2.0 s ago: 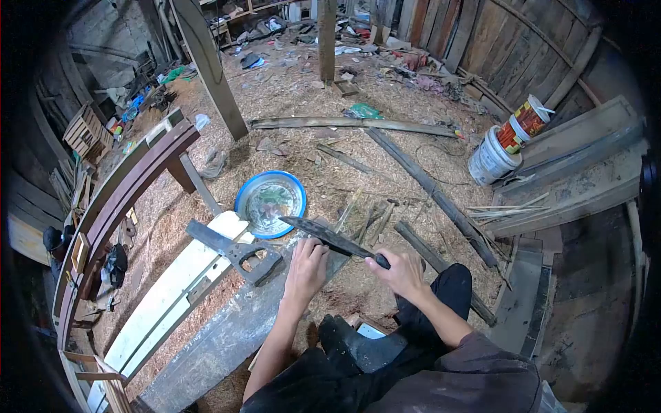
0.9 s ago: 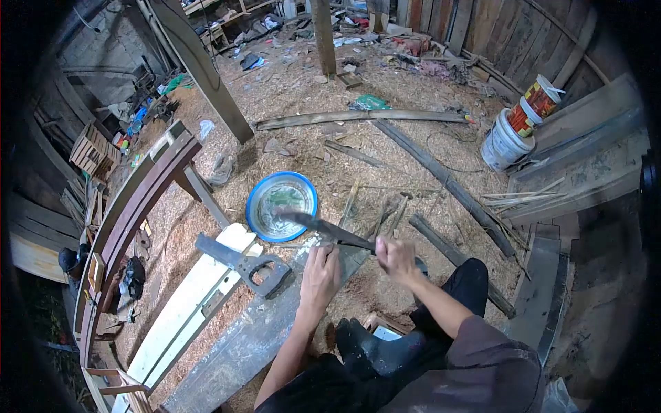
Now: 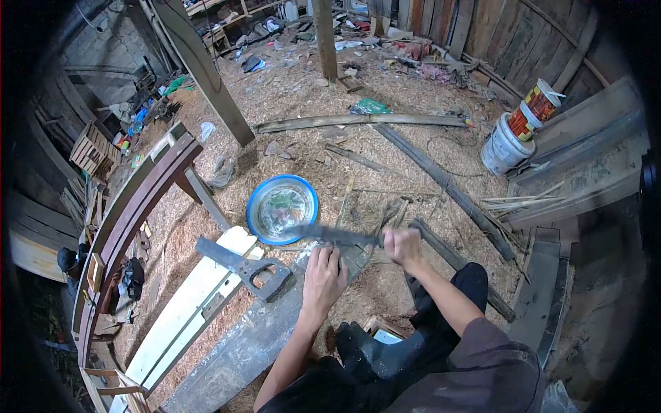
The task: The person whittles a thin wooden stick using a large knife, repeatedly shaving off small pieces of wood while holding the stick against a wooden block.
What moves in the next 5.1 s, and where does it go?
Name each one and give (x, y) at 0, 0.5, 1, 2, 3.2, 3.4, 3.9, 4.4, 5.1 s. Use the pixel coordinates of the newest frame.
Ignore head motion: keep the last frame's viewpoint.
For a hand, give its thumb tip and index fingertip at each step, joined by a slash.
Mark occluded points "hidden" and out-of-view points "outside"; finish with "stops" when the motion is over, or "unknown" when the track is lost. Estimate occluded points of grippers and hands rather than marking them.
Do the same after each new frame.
large black-handled knife: (339, 236) (333, 210) (363, 199) (369, 215) (340, 229) (341, 239) (340, 231) (331, 243) (329, 244)
thin wooden stick: (329, 255) (328, 253) (330, 257) (327, 262) (300, 285) (299, 284) (303, 284) (305, 285) (313, 283)
left hand: (342, 261)/(337, 248) (343, 259)/(336, 244) (342, 260)/(337, 246) (334, 262)/(336, 245) (322, 271)/(323, 256) (322, 271)/(324, 258) (323, 270)/(324, 258) stops
right hand: (388, 232)/(391, 244) (381, 222)/(385, 240) (390, 215)/(393, 231) (396, 239)/(399, 243) (369, 274)/(385, 267) (364, 269)/(376, 266) (365, 259)/(378, 266) (361, 273)/(383, 267) (363, 273)/(388, 268)

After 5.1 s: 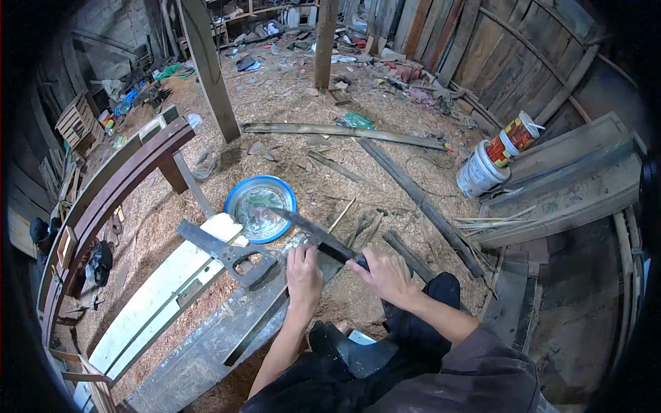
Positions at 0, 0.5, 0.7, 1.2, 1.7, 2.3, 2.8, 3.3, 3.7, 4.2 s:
large black-handled knife: (319, 234) (320, 233) (313, 238) (325, 229) (319, 235) (316, 239) (323, 229) (332, 222) (330, 236) (325, 230)
left hand: (313, 259)/(314, 249) (311, 260)/(313, 252) (314, 258)/(315, 251) (316, 263)/(317, 250) (311, 260)/(314, 249) (315, 255)/(316, 249) (317, 255)/(319, 249) (319, 253)/(320, 245) stops
right hand: (350, 264)/(372, 262) (347, 264)/(368, 259) (348, 263)/(369, 258) (353, 259)/(372, 257) (349, 267)/(370, 265) (349, 263)/(371, 259) (351, 259)/(373, 255) (360, 253)/(381, 254) (366, 255)/(383, 251) (362, 247)/(381, 247)

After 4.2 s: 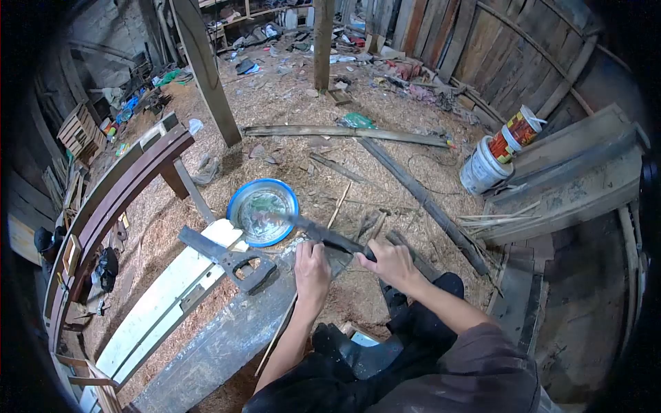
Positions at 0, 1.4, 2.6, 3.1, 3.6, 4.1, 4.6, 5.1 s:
large black-handled knife: (323, 233) (335, 222) (355, 187) (332, 228) (357, 198) (368, 199) (334, 234) (343, 216)
right hand: (360, 250)/(380, 250) (368, 246)/(385, 237) (374, 217)/(386, 222) (362, 246)/(380, 251) (378, 223)/(389, 231) (384, 226)/(393, 233) (363, 253)/(378, 256) (363, 246)/(381, 251)

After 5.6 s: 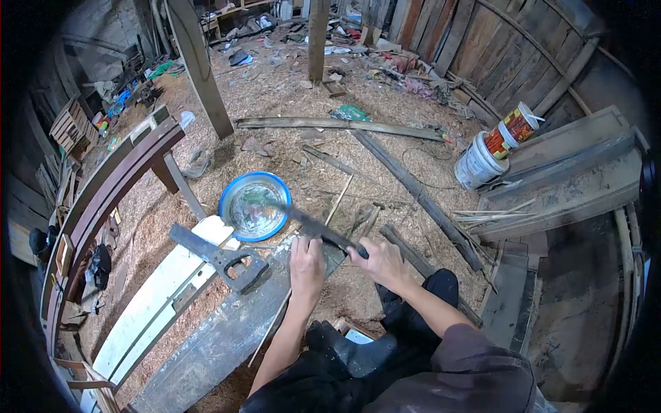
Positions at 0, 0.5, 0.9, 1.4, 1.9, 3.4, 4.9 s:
large black-handled knife: (321, 229) (338, 195) (333, 211) (334, 221) (343, 195) (344, 213) (351, 187)
right hand: (348, 250)/(368, 252) (363, 219)/(376, 230) (353, 235)/(371, 243) (360, 238)/(376, 236) (367, 224)/(380, 237) (369, 242)/(385, 247) (369, 212)/(382, 226)

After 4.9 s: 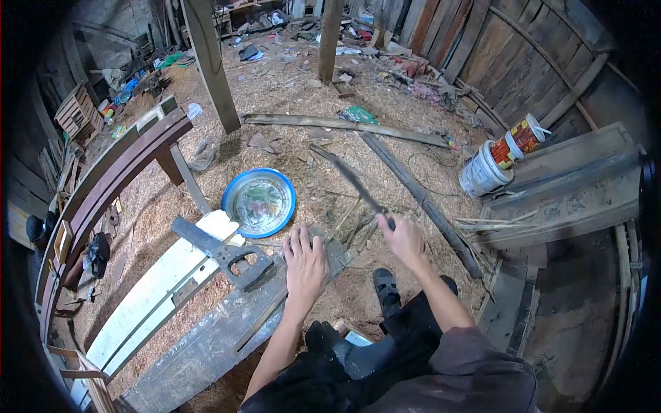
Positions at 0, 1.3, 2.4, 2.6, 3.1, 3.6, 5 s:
large black-handled knife: (360, 189) (383, 202) (356, 211) (342, 217) (337, 224) (348, 232) (336, 239)
thin wooden stick: (305, 273) (301, 273) (326, 198) (314, 204) (337, 210) (355, 221) (360, 215)
left hand: (321, 250)/(315, 242) (322, 261)/(326, 248) (344, 260)/(334, 258) (351, 264)/(339, 266) (349, 270)/(339, 265) (333, 268)/(328, 260) (317, 268)/(318, 257)
right hand: (378, 215)/(390, 229) (389, 252)/(406, 256) (360, 275)/(373, 274) (352, 277)/(364, 274) (347, 283)/(358, 278) (367, 271)/(385, 275) (361, 268)/(378, 272)

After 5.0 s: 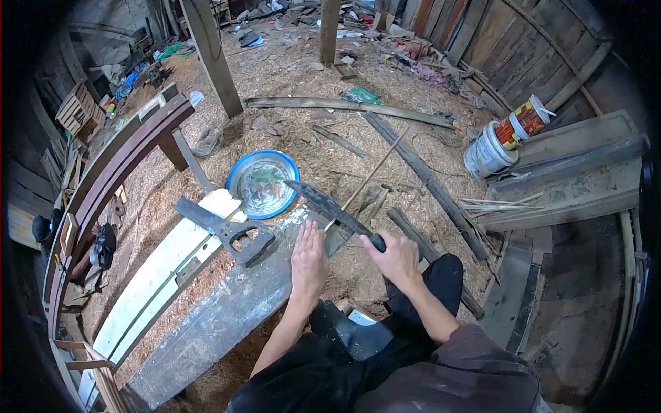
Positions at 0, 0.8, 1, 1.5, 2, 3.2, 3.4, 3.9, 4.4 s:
large black-handled knife: (337, 212) (346, 213) (345, 213) (355, 208) (381, 199) (393, 184) (338, 221) (333, 211) (346, 215)
thin wooden stick: (360, 187) (370, 187) (374, 187) (380, 185) (381, 186) (376, 192) (377, 192) (376, 187) (378, 185)
right hand: (363, 240)/(380, 245) (368, 258)/(378, 258) (367, 257)/(379, 246) (375, 250)/(386, 243) (388, 241)/(393, 245) (407, 224)/(411, 222) (375, 264)/(377, 255) (374, 252)/(376, 243) (386, 244)/(387, 236)

